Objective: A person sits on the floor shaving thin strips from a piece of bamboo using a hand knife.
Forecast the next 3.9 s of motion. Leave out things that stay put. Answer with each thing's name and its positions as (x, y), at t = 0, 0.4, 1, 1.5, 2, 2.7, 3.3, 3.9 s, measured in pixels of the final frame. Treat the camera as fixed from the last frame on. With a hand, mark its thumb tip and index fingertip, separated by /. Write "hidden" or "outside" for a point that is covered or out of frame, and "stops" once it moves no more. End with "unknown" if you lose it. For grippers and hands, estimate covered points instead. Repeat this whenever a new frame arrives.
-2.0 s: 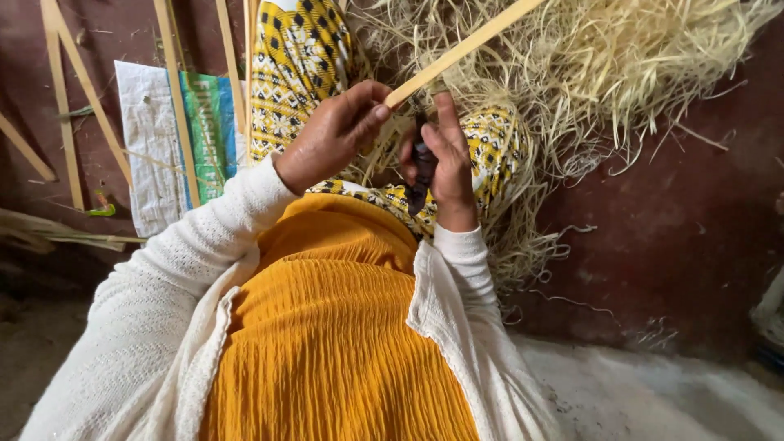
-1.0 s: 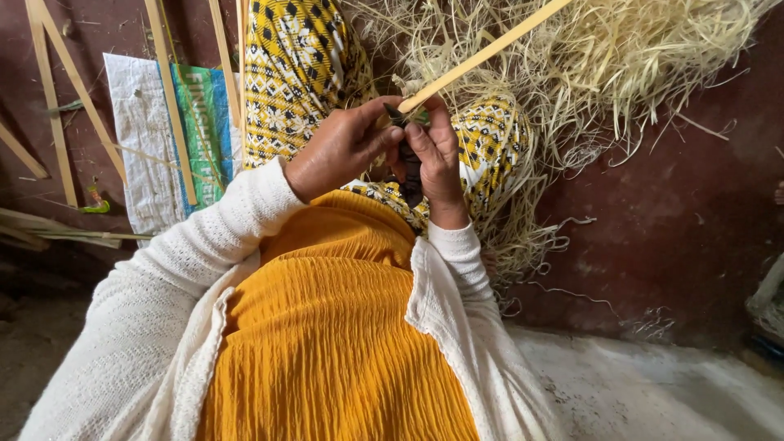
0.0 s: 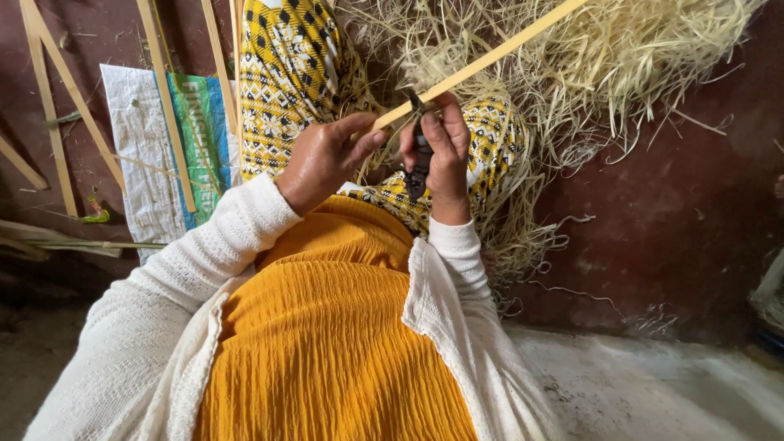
long flat bamboo strip: (484, 62) (471, 79) (437, 101) (360, 78) (371, 53) (455, 51) (482, 55) (506, 60)
knife with dark wrapped handle: (419, 142) (456, 131) (491, 115) (535, 83) (463, 66) (401, 161) (396, 167) (399, 160)
clump of bamboo shavings: (432, 47) (432, 47) (432, 47) (432, 47) (465, 1) hidden hidden hidden
left hand: (381, 131)/(377, 127) (356, 153)/(355, 148) (314, 179)/(317, 173) (289, 159)/(292, 157) (312, 133)/(320, 131) (372, 137)/(368, 114) (383, 144)/(386, 118) (392, 140)/(388, 132)
right hand: (426, 113)/(419, 96) (469, 102)/(468, 74) (510, 83)/(510, 53) (558, 33)/(559, 10) (471, 13)/(454, 37) (400, 132)/(394, 103) (403, 134)/(403, 114) (408, 135)/(402, 117)

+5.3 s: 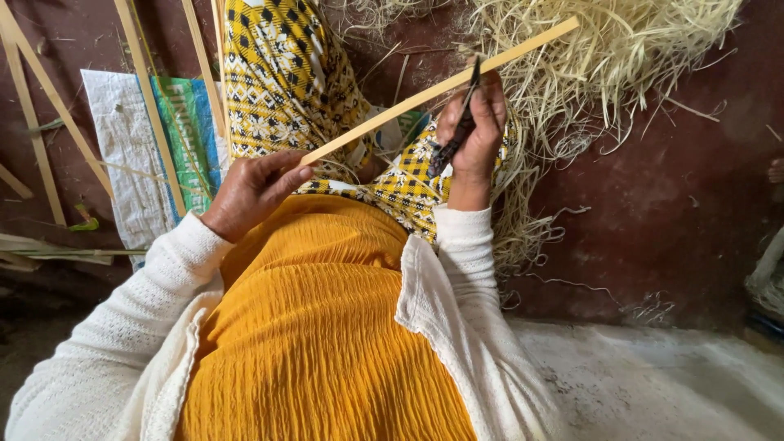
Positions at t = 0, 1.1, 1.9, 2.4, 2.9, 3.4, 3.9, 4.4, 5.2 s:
long flat bamboo strip: (435, 89) (385, 84) (384, 93) (377, 93) (373, 103) (365, 113) (338, 129) (350, 102) (398, 97)
knife with dark wrapped handle: (462, 123) (389, 152) (386, 150) (381, 149) (405, 135) (425, 127) (509, 98) (425, 144) (379, 160)
left hand: (306, 176)/(311, 164) (377, 132)/(383, 117) (380, 116)/(364, 125) (376, 116)/(348, 137) (339, 132)/(317, 152) (316, 148)/(292, 166) (288, 163)/(274, 170) (345, 130)/(339, 140) (370, 131)/(352, 139)
right hand: (476, 91)/(474, 66) (389, 117)/(384, 92) (387, 117)/(381, 108) (380, 119)/(371, 116) (409, 104)/(397, 93) (436, 97)/(426, 83) (528, 59)/(530, 27) (419, 105)/(414, 77) (374, 130)/(376, 104)

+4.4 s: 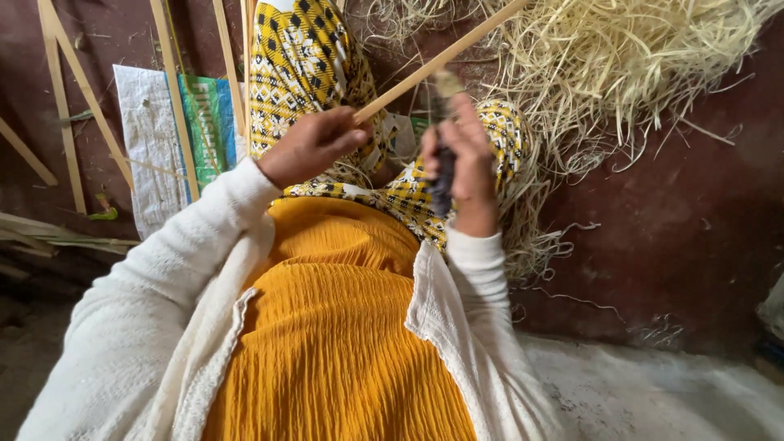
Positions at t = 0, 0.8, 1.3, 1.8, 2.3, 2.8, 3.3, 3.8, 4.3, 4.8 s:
long flat bamboo strip: (371, 109) (417, 106) (417, 106) (418, 105) (405, 109) (396, 120) (344, 128) (397, 113) (404, 111) (395, 122)
knife with dark wrapped handle: (442, 153) (395, 167) (394, 166) (392, 165) (389, 166) (420, 150) (498, 126) (402, 160) (417, 151) (453, 137)
left hand: (364, 136)/(358, 145) (389, 138)/(370, 144) (387, 138)/(363, 145) (380, 135)/(359, 150) (376, 137)/(345, 156) (357, 146)/(327, 171) (334, 148)/(330, 161) (378, 128)/(372, 128) (376, 131)/(368, 141) (355, 151)/(351, 160)
right hand: (439, 115)/(435, 88) (392, 137)/(395, 112) (393, 136)/(389, 120) (390, 133)/(382, 125) (386, 135)/(378, 134) (424, 117)/(413, 116) (514, 87)/(528, 50) (395, 131)/(400, 94) (411, 124)/(406, 112) (451, 101)/(446, 90)

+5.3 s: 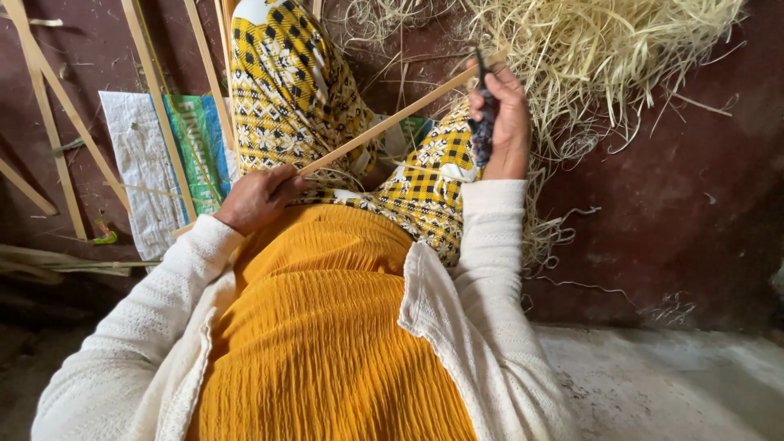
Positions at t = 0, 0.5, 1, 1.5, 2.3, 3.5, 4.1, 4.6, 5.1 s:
long flat bamboo strip: (343, 151) (339, 117) (375, 110) (373, 117) (337, 147) (382, 113) (371, 124) (351, 139) (341, 145)
knife with dark wrapped handle: (485, 108) (435, 137) (405, 140) (414, 136) (469, 107) (406, 147) (418, 139) (436, 128) (453, 119)
left hand: (303, 184)/(295, 193) (334, 129)/(342, 133) (357, 128)/(361, 126) (343, 143)/(348, 140) (302, 178)/(307, 177) (342, 142)/(347, 139) (331, 155)/(336, 150) (317, 165)/(321, 158) (306, 171)/(309, 163)
right hand: (487, 74)/(484, 64) (429, 96)/(435, 47) (392, 110)/(390, 99) (403, 105)/(403, 94) (469, 74)/(469, 63) (394, 121)/(392, 108) (406, 110)/(405, 98) (427, 98)/(428, 90) (447, 87)/(448, 79)

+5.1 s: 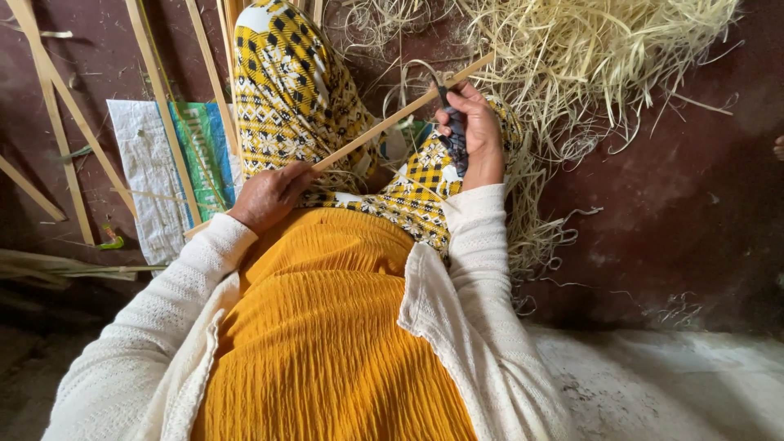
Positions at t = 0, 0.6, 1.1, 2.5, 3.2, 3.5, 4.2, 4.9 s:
long flat bamboo strip: (343, 151) (334, 159) (356, 113) (362, 137) (347, 149) (340, 154) (332, 127) (373, 112)
knife with dark wrapped handle: (453, 124) (490, 108) (389, 145) (436, 122) (444, 117) (456, 114) (455, 120) (399, 144)
left hand: (309, 176)/(312, 169) (300, 183)/(304, 178) (343, 130)/(346, 130) (336, 165)/(340, 167) (318, 178)/(325, 178) (305, 185)/(311, 182) (315, 154)/(318, 153) (353, 132)/(353, 131)
right hand: (447, 92)/(448, 84) (496, 71)/(491, 60) (376, 112)/(385, 85) (431, 95)/(428, 84) (442, 91)/(444, 83) (456, 86)/(458, 78) (450, 82)/(453, 46) (383, 120)/(381, 105)

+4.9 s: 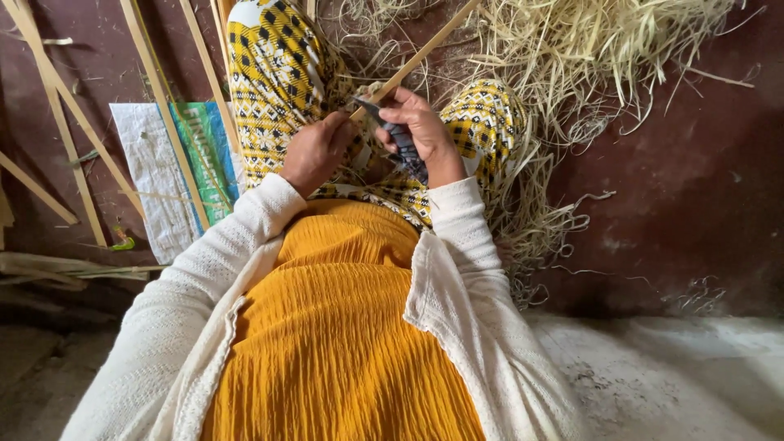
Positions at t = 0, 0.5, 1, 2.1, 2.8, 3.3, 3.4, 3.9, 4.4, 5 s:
long flat bamboo strip: (369, 104) (362, 114) (347, 133) (328, 156) (324, 104) (353, 87) (355, 85) (358, 94) stops
knife with dark wrapped handle: (398, 136) (409, 128) (422, 120) (447, 108) (437, 116) (391, 134) (382, 139) (372, 148) (376, 145) (380, 142)
left hand: (350, 127)/(350, 125) (341, 143)/(339, 146) (319, 167)/(315, 172) (285, 197)/(288, 193) (314, 136)/(319, 134) (348, 111)/(357, 105) (349, 124)/(356, 117) (352, 122)/(353, 127) (358, 114)/(345, 136) (356, 122)/(341, 146)
right hand: (380, 112)/(378, 97) (395, 102)/(388, 83) (412, 92)/(410, 78) (441, 78)/(437, 66) (435, 80)/(434, 71) (380, 103)/(378, 69) (370, 112)/(375, 74) (358, 119)/(359, 82) (361, 114)/(362, 100) (378, 111)/(375, 101)

